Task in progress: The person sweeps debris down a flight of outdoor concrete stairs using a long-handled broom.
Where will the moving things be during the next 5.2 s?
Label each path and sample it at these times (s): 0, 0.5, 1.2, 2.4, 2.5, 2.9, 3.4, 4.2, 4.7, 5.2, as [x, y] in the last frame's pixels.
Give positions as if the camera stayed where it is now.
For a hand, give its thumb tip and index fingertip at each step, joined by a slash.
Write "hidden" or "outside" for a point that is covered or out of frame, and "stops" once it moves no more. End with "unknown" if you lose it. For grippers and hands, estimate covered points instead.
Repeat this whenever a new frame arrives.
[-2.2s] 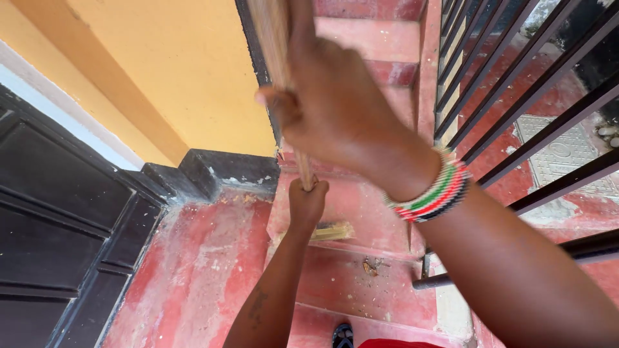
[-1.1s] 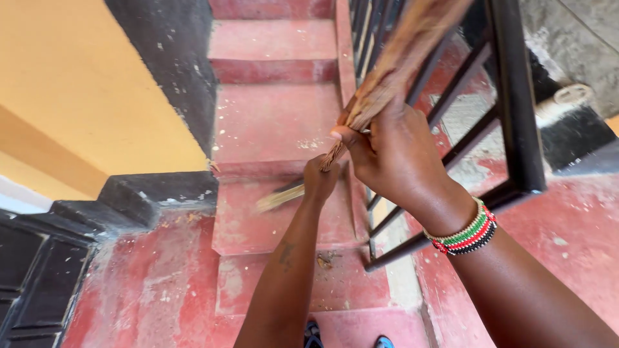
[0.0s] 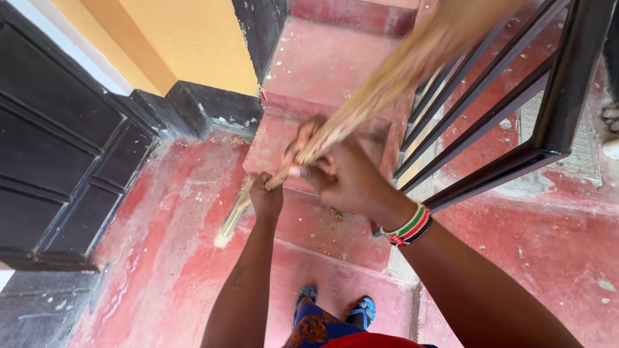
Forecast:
long wooden-handled broom: [317, 145] [361, 155] [391, 140] [412, 145] [397, 145] [386, 128] [391, 119] [355, 108] [378, 146] [392, 128]
left hand: [281, 176]/[273, 187] [323, 188]/[315, 188] [337, 182]/[331, 182] [358, 190]/[362, 180] [351, 189]/[352, 179] [364, 173]/[360, 165] [375, 165]/[365, 157] [314, 163]/[313, 154] [340, 185]/[344, 181] [343, 183]/[343, 179]
right hand: [296, 173]/[301, 150] [339, 158]/[348, 137] [373, 134]/[384, 106] [440, 113]/[480, 67] [415, 112]/[448, 66] [400, 94]/[418, 55] [402, 86]/[411, 41] [365, 69]/[399, 20] [387, 117]/[409, 92] [409, 93]/[434, 51]

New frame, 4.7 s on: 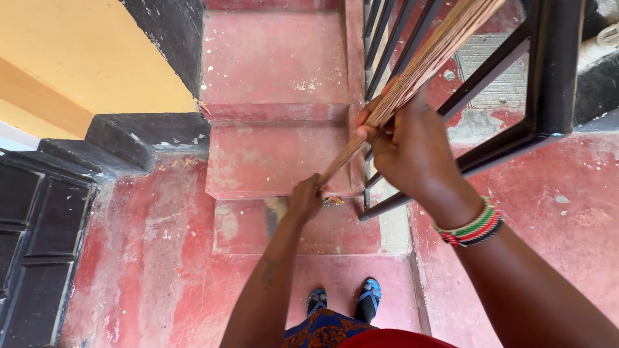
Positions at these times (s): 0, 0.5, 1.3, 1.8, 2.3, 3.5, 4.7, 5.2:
long wooden-handled broom: [354, 147] [367, 130] [360, 121] [329, 107] [361, 102] outside outside outside
left hand: [320, 190]/[322, 185] [324, 192]/[324, 187] [339, 179]/[329, 173] [335, 163]/[314, 126] [298, 185]/[292, 167] [247, 71]/[240, 62] outside outside
right hand: [365, 127]/[386, 95] [391, 102]/[414, 47] [360, 142]/[345, 97] [321, 140]/[304, 105] [367, 88]/[376, 36] outside outside outside

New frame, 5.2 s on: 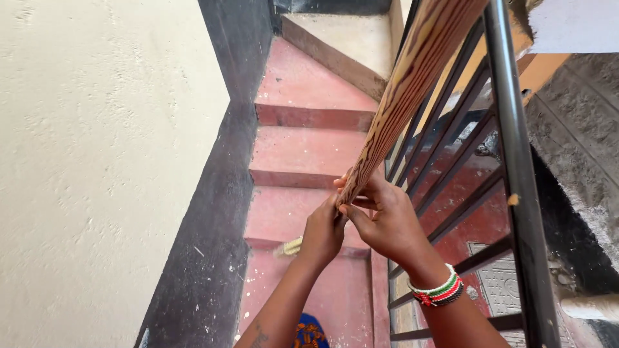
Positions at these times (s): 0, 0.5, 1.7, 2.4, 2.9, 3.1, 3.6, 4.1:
long wooden-handled broom: [356, 182] [336, 106] outside outside outside outside outside outside
left hand: [348, 210]/[345, 198] [330, 142]/[328, 125] [326, 25]/[325, 19] outside outside outside outside outside
right hand: [346, 206]/[346, 175] [323, 117]/[320, 94] outside outside outside outside outside outside

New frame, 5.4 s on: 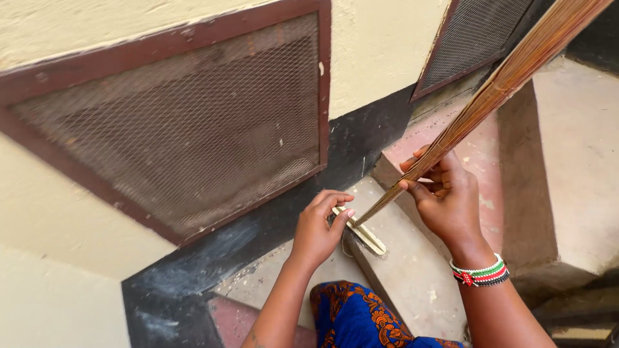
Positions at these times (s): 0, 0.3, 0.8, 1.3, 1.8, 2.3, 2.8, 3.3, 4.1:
long wooden-handled broom: [420, 169] [464, 117] [573, 26] outside outside outside outside outside hidden
left hand: [351, 210]/[350, 198] [396, 160]/[397, 150] [473, 81]/[472, 72] [521, 38]/[523, 31] outside outside outside outside outside
right hand: [405, 180]/[416, 156] [442, 135]/[456, 111] [535, 50]/[557, 23] outside outside outside outside outside unknown

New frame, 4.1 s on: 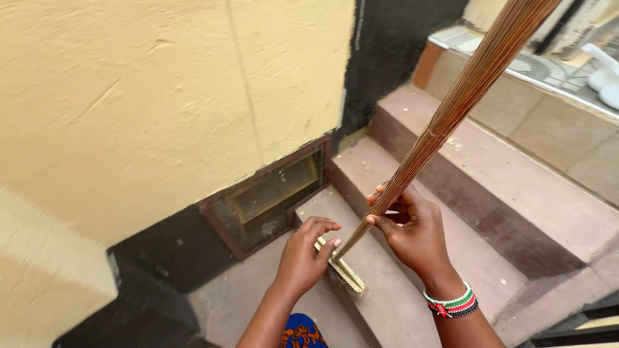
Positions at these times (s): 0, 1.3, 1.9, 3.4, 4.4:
long wooden-handled broom: [395, 189] [567, 9] outside outside outside
left hand: [338, 241]/[337, 228] [513, 79]/[504, 73] outside outside outside
right hand: [369, 216]/[377, 188] [526, 30]/outside outside outside outside

